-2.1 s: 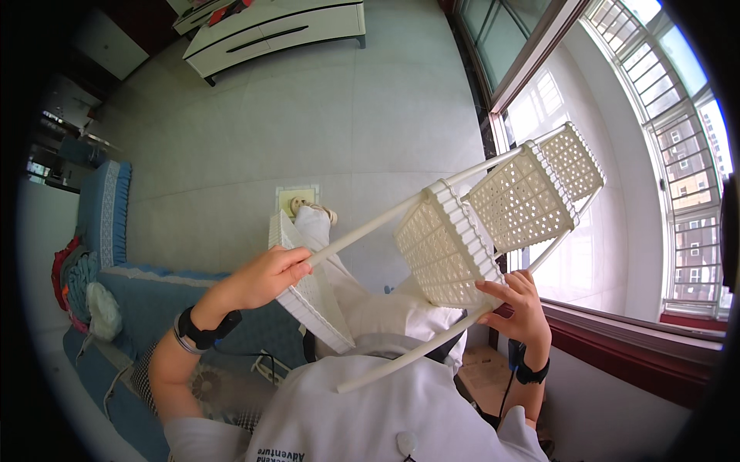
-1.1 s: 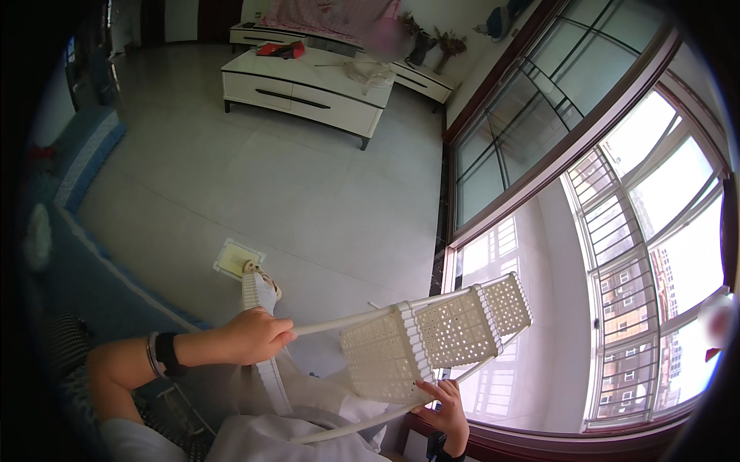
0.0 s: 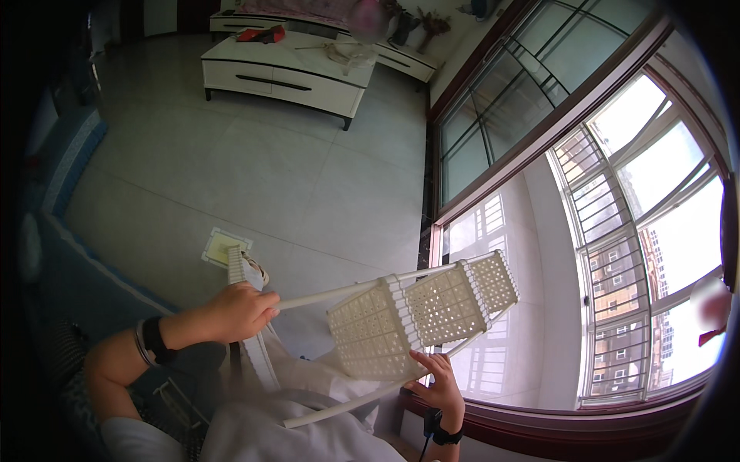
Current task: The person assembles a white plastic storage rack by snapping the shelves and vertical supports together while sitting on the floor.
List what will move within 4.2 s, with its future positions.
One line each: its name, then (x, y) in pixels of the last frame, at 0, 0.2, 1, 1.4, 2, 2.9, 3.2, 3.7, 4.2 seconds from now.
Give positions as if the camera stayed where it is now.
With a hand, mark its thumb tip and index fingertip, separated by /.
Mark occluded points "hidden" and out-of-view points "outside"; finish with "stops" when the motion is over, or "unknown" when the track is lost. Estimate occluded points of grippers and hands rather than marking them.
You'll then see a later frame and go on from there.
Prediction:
white three-tier plastic rack: (422, 312) (422, 312) (420, 312) (420, 313) (419, 313) (388, 296) (350, 286) (320, 310) (327, 310)
white perforated shelf tray: (251, 335) (251, 335) (247, 319) (247, 319) (251, 327) (234, 348) (223, 364) (241, 326) (266, 332)
left hand: (275, 313)/(266, 310) (278, 317)/(268, 311) (264, 327)/(280, 320) (259, 324)/(278, 323) (262, 326)/(279, 323) (221, 340)/(236, 334) (216, 315)/(229, 308) (286, 290)/(285, 287) (321, 294)/(311, 293)
right hand: (404, 387)/(412, 352) (404, 387)/(413, 353) (408, 389)/(419, 353) (408, 389)/(419, 352) (405, 385)/(417, 346) (423, 317)/(421, 311) (397, 279)/(393, 277) (376, 296)/(372, 295) (391, 319)/(380, 318)

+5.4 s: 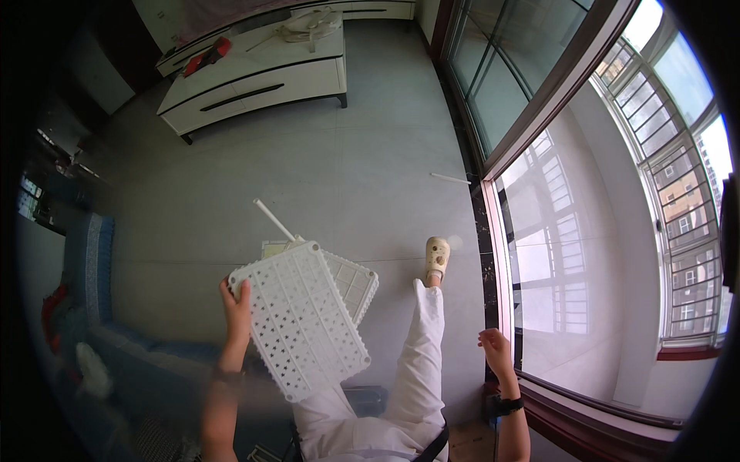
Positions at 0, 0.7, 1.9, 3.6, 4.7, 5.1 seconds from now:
white perforated shelf tray: (301, 321) (283, 325) stops
white plastic support rod: (450, 178) (450, 178) (450, 178) (467, 219) (453, 335) (427, 351)
left hand: (242, 282)/(229, 274) (192, 355)/(180, 360) (382, 156)/(365, 161) (420, 133)/(415, 134) (351, 431)/(354, 434) (342, 448)/(339, 440)
right hand: (480, 335)/(479, 335) (462, 193)/(460, 192) (467, 152)/(463, 149) (508, 206)/(505, 201) (475, 358)/(480, 365) (461, 368)/(462, 371)

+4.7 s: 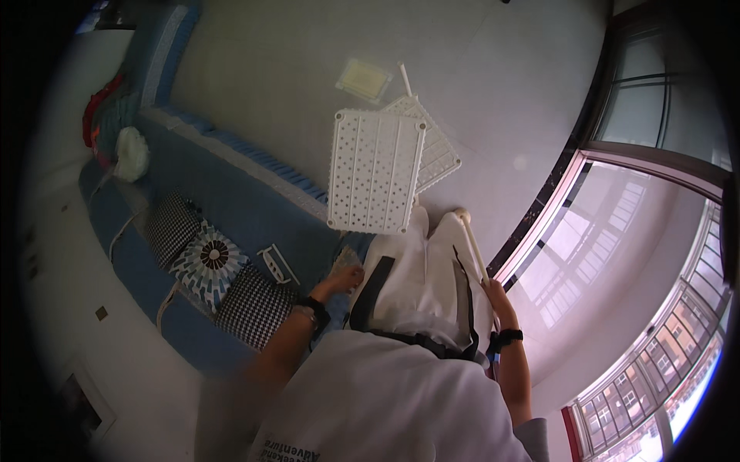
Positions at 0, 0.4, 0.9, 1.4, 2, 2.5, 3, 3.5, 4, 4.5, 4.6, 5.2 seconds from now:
white three-tier plastic rack: (422, 148) (422, 148) (422, 148) (422, 148) (422, 148) (422, 148) (422, 148) (422, 148) (422, 148) (422, 148) (422, 148) (444, 173)
white plastic support rod: (474, 248) (452, 247) (451, 241) (420, 257) (427, 280) (352, 284) (256, 241) (263, 261) (278, 263) hidden hidden hidden
left hand: (365, 272)/(363, 275) (350, 282)/(351, 274) (301, 253)/(298, 256) (231, 218)/(231, 211) (289, 281)/(298, 276) (332, 283)/(340, 277) (257, 262)/(257, 262) (273, 280)/(269, 273) (282, 255)/(276, 247) (334, 202)/(324, 181) (343, 203)/(329, 181) (329, 202)/(325, 186)
right hand: (479, 281)/(477, 287) (467, 279)/(465, 282) (443, 278)/(447, 281) (392, 274)/(390, 279) (416, 305)/(411, 310) (378, 302)/(377, 294) (419, 245)/(418, 237) (435, 249)/(435, 244) (424, 274)/(424, 269) (437, 210)/(441, 202) (440, 189)/(448, 180) (443, 174)/(457, 168)

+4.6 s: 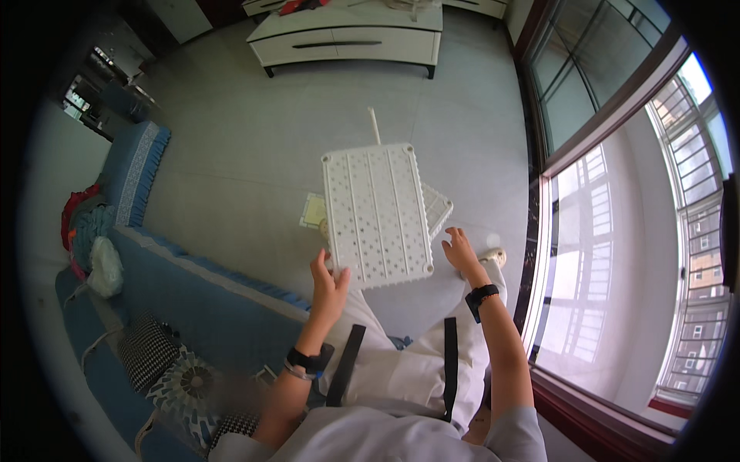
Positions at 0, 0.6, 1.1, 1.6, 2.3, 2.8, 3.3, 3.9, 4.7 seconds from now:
white three-tier plastic rack: (430, 210) (434, 229) (452, 288) (449, 283) (416, 285) (415, 303) (408, 302) (435, 285) (432, 294)
white perforated shelf tray: (377, 216) (378, 229) (425, 266) (456, 273) (469, 280) (477, 293) (478, 305) (494, 260) (487, 287)
left hand: (346, 270)/(325, 249) (329, 276)/(321, 262) (364, 268)/(357, 259) (402, 307)/(396, 295) (436, 219)/(439, 205) (434, 231)/(438, 215) (429, 245)/(432, 227) (430, 251)/(425, 234) (422, 326)/(429, 308)
right hand: (443, 241)/(447, 230) (438, 235)/(449, 227) (485, 265)/(479, 272) (491, 295)/(491, 289) (513, 314)/(503, 310) (525, 321)/(512, 315) (525, 322)/(515, 316) (536, 322)/(524, 309) (544, 317)/(533, 309)

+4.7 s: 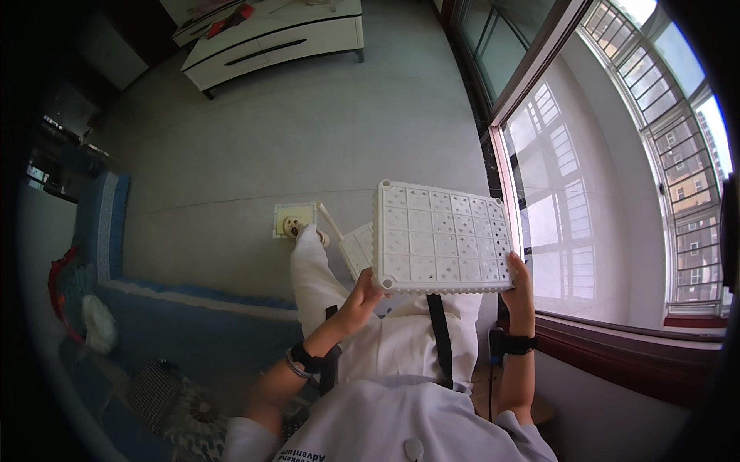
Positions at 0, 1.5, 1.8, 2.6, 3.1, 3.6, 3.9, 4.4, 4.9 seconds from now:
white three-tier plastic rack: (361, 248) (361, 248) (361, 248) (402, 258) (388, 243) (348, 202) (414, 130) (542, 292) (513, 272)
white perforated shelf tray: (444, 238) (245, 380) (273, 402) (274, 392) stops
left hand: (383, 289)/(386, 270) (240, 414)/(236, 411) (277, 414)/(268, 413) (358, 315)/(363, 308) (357, 302)/(362, 300) (360, 305)/(368, 292) (359, 311)/(363, 299) (357, 312)/(367, 299) (327, 302)/(338, 305)
right hand: (514, 254)/(501, 250) (493, 269)/(487, 262) (460, 264)/(457, 260) (430, 264)/(439, 259) (428, 238)/(436, 226) (444, 169)/(449, 139) (534, 173)/(560, 110) (505, 176)/(503, 150) (483, 205)/(496, 205)

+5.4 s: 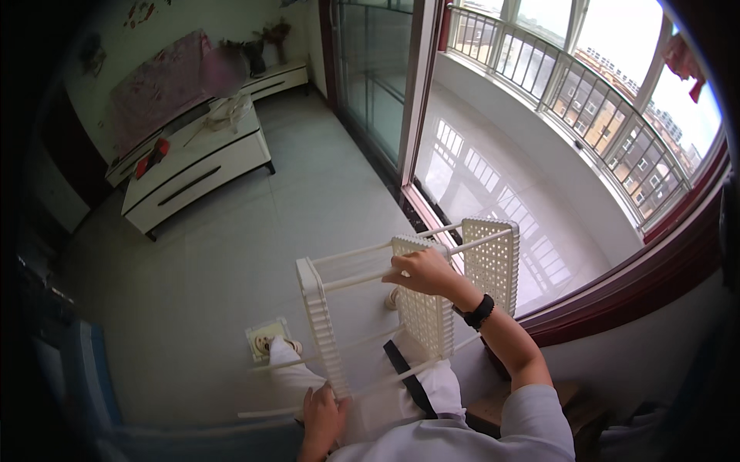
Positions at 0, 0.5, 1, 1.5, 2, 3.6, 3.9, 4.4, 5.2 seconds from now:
white three-tier plastic rack: (414, 303) (399, 308) (391, 310) (389, 307) (392, 311) (345, 306) stops
left hand: (344, 401)/(327, 386) (355, 418)/(343, 408) (358, 417)/(344, 404) (352, 412)/(344, 409) (351, 418)/(339, 414) outside outside outside outside
right hand: (385, 281)/(402, 273) (394, 297)/(413, 285) (401, 295)/(416, 286) (403, 294)/(417, 284) (402, 288)/(400, 270) (363, 368)/(374, 353) stops

